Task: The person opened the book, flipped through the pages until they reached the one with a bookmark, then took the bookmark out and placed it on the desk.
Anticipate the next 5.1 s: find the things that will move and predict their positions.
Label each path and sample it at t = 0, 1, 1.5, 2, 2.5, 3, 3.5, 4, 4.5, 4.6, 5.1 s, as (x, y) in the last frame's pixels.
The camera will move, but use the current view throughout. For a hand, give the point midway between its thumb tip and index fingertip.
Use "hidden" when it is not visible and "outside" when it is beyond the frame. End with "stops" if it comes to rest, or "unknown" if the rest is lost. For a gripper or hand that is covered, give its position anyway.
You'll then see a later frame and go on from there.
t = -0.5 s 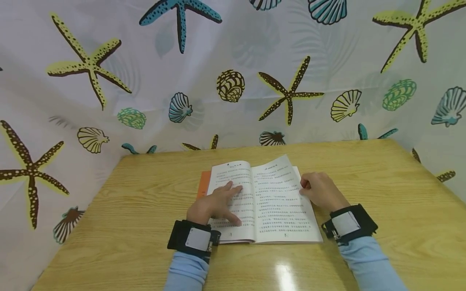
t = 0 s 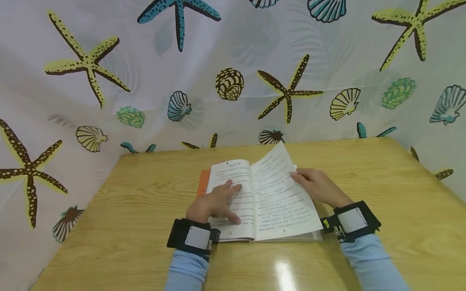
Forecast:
left hand: (242, 200) (241, 200) (229, 195) unknown
right hand: (288, 176) (257, 200) (255, 204) (258, 203) (259, 203) (258, 203) (269, 198) (296, 190) stops

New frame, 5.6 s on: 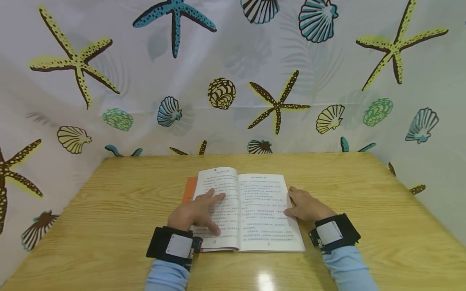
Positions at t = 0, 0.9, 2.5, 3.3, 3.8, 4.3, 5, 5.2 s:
right hand: (285, 198) (286, 191) (244, 210) (245, 211) (248, 212) (248, 212) (252, 208) (261, 207)

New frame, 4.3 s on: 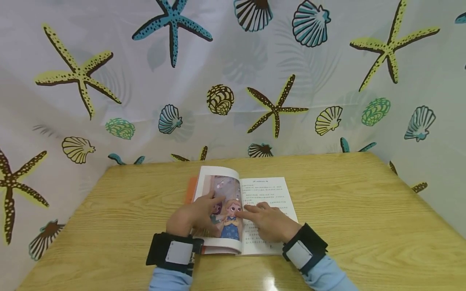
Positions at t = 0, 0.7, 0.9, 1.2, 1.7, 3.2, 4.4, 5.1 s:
right hand: (250, 216) (253, 211) (263, 210) (274, 205) (277, 204) (283, 198) (287, 191) (285, 194)

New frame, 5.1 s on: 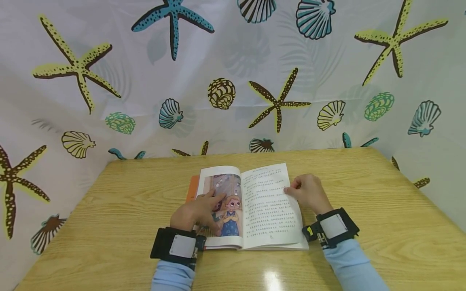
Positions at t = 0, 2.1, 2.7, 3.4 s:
left hand: (226, 210) (218, 185) (225, 202) (226, 212)
right hand: (287, 190) (252, 210) (252, 210) (273, 202)

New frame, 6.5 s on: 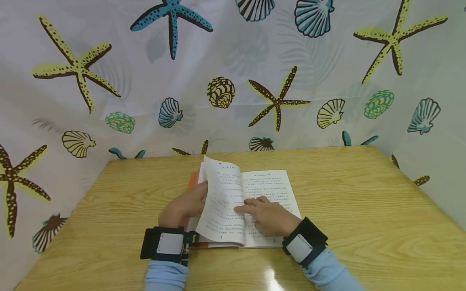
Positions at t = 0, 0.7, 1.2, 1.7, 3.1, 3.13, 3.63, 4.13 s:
left hand: (218, 182) (229, 208) stops
right hand: (247, 210) (247, 211) (256, 206) (287, 193) (284, 183) stops

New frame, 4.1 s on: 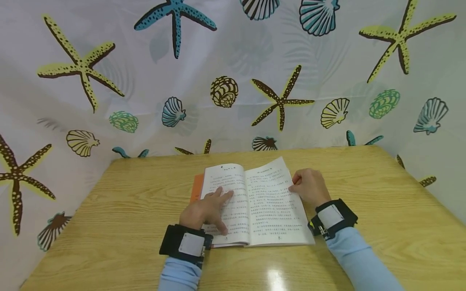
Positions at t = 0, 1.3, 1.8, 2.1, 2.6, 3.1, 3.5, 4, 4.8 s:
right hand: (290, 184) (248, 201) (248, 212) (249, 211) (249, 212) (249, 211) (250, 211) (277, 200) (287, 199)

